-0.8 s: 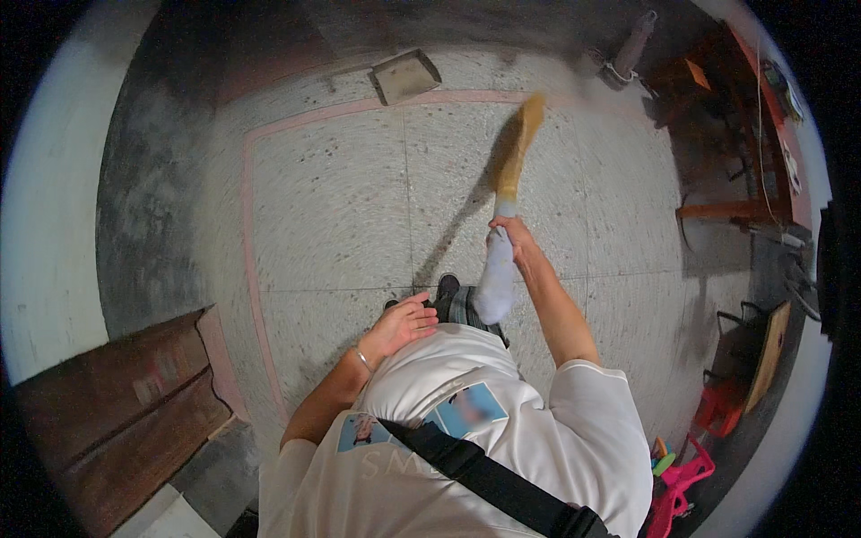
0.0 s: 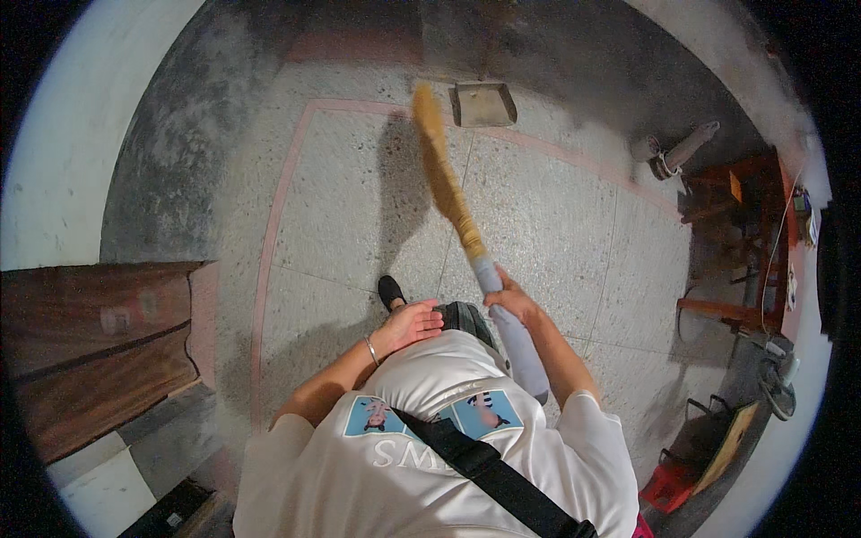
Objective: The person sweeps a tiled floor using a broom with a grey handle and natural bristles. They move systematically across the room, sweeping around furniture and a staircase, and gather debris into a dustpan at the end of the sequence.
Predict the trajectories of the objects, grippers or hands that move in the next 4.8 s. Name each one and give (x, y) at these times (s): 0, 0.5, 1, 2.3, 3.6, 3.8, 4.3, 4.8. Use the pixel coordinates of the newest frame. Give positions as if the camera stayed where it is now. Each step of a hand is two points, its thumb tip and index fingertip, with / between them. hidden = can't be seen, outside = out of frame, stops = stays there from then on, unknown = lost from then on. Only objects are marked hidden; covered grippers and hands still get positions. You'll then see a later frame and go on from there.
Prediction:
straw broom with grey handle: (471, 239) (439, 222) (382, 194) (241, 176) (190, 156) (185, 158) (180, 163) (157, 241)
left hand: (429, 307)/(437, 304) (351, 286)/(362, 282) (341, 281)/(349, 276) (323, 353)/(321, 352) (268, 334)/(266, 333) (270, 332)/(271, 334) (281, 334)/(283, 332) (271, 332)/(271, 337)
right hand: (487, 301)/(495, 266) (454, 272)/(456, 251) (409, 231)/(410, 209) (211, 147)/(210, 154) (163, 132)/(168, 134) (156, 136)/(162, 138) (153, 154)/(160, 144) (144, 241)/(142, 230)

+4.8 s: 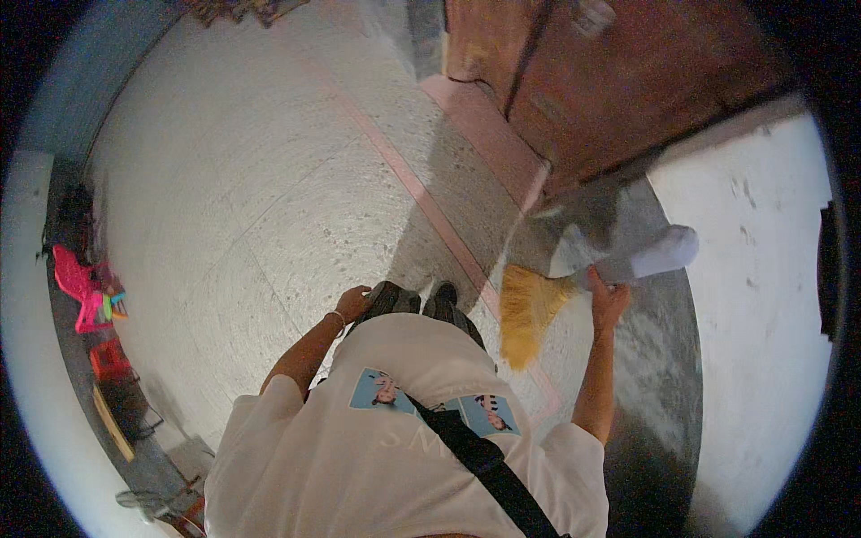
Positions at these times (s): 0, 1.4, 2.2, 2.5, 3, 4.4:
straw broom with grey handle: (572, 284) (336, 16) (345, 22) (326, 29) hidden hidden
left hand: (370, 303)/(370, 290) (266, 229)/(266, 228) (256, 184)/(256, 186) (237, 195)/(238, 199) (207, 240)/(209, 243) (163, 324)/(170, 329)
right hand: (592, 270)/(609, 271) outside outside (308, 55)/(314, 42) (212, 159)/(215, 157) (147, 281)/(147, 278)

